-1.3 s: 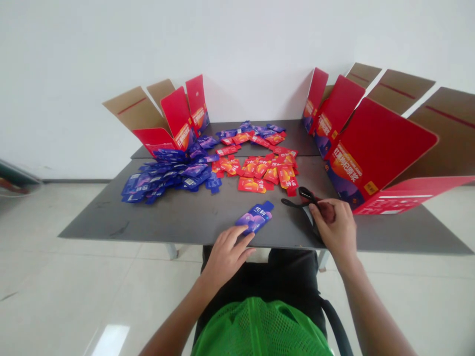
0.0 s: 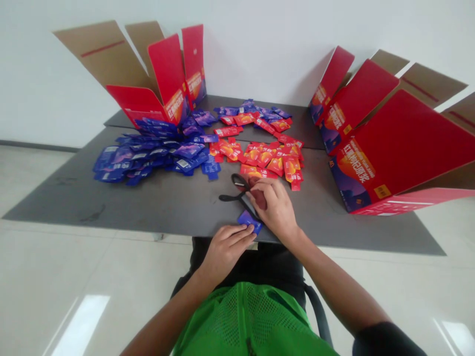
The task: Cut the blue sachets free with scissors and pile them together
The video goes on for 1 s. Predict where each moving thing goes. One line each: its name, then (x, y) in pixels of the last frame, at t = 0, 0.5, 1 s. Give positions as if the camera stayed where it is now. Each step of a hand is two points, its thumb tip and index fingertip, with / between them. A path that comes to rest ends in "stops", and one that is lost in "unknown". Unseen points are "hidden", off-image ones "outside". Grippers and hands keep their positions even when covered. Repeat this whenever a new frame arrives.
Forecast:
black-handled scissors: (243, 196) (256, 186) (253, 192)
right hand: (252, 197)/(250, 191) (260, 188)/(259, 184) (259, 190)/(257, 187)

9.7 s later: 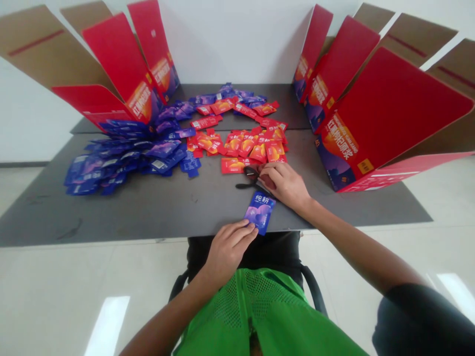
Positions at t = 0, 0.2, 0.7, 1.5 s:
black-handled scissors: (256, 183) (240, 212) (253, 182) (261, 171)
blue sachet: (260, 211) (264, 231) (259, 212) (260, 210)
right hand: (262, 181)/(260, 177) (254, 205)/(249, 201) (260, 182)/(258, 178) (269, 174)/(266, 170)

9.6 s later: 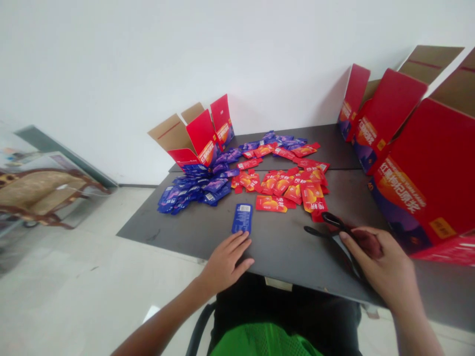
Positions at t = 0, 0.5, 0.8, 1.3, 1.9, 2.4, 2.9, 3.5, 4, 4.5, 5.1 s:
black-handled scissors: (334, 235) (335, 236) (323, 243) (331, 229) (264, 222) (262, 221) (258, 225) (261, 218) (259, 221) (257, 225) (260, 221)
blue sachet: (242, 220) (252, 240) (253, 250) (260, 251) (262, 249) (261, 251) (260, 253) (263, 249) stops
left hand: (252, 261)/(252, 241) (249, 281)/(258, 265) (246, 280)/(256, 271) (255, 277)/(261, 268) (257, 276)/(263, 266) (257, 275)/(262, 268) (254, 274)/(260, 269) stops
right hand: (345, 236)/(354, 234) (342, 235)/(353, 232) (328, 243)/(345, 232) (333, 238)/(346, 225) (268, 228)/(267, 220) (265, 229)/(264, 221) (264, 231)/(262, 223) (267, 223)/(266, 215) (264, 226)/(264, 218) (263, 230)/(262, 223) (266, 227)/(264, 220)

